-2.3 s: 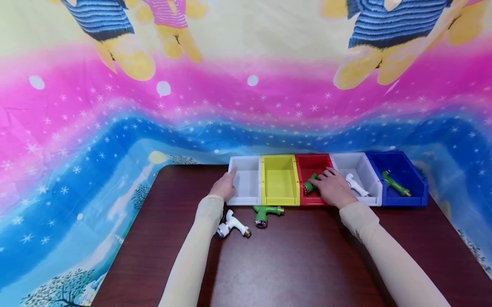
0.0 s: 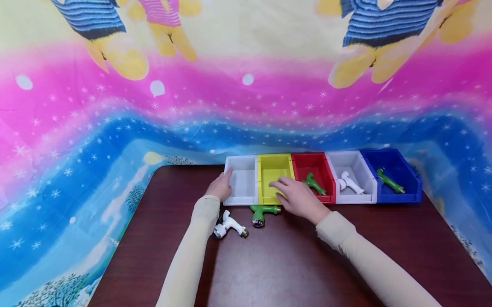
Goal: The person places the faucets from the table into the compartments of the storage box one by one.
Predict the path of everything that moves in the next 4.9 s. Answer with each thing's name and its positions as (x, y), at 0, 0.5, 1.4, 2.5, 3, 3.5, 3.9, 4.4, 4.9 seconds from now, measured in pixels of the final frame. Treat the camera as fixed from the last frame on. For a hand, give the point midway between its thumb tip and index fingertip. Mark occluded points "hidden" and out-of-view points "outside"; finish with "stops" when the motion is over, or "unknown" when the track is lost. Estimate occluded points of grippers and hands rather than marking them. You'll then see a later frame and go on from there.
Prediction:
green faucet: (262, 211) (261, 212) (265, 225) (266, 214) (270, 192) (272, 180) (273, 175) stops
right hand: (276, 193) (267, 214) (269, 224) (269, 218) (272, 196) (274, 184) (276, 177) stops

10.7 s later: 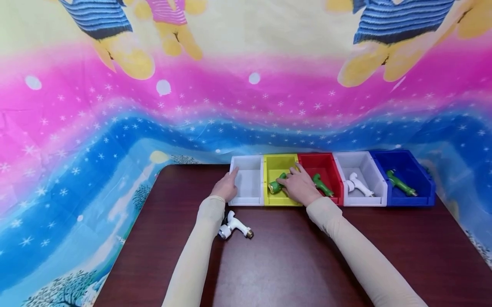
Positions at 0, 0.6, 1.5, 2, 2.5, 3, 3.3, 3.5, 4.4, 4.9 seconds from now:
white faucet: (236, 224) (236, 224) (236, 224) (236, 224) (236, 224) (236, 224) (236, 224) (236, 224) (240, 223) (243, 204)
left hand: (239, 176) (239, 176) (239, 176) (239, 176) (240, 176) (240, 177) (239, 203) (242, 222) (237, 224) (241, 207)
right hand: (283, 186) (283, 185) (291, 166) (324, 160) (326, 165) unknown

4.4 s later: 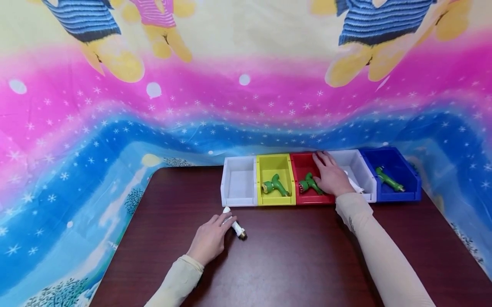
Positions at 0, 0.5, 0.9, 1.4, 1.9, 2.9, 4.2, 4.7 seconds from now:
white faucet: (234, 223) (237, 204) (241, 187) (241, 181) (243, 182) stops
left hand: (231, 225) (234, 207) (239, 190) (240, 184) (241, 186) (245, 187) stops

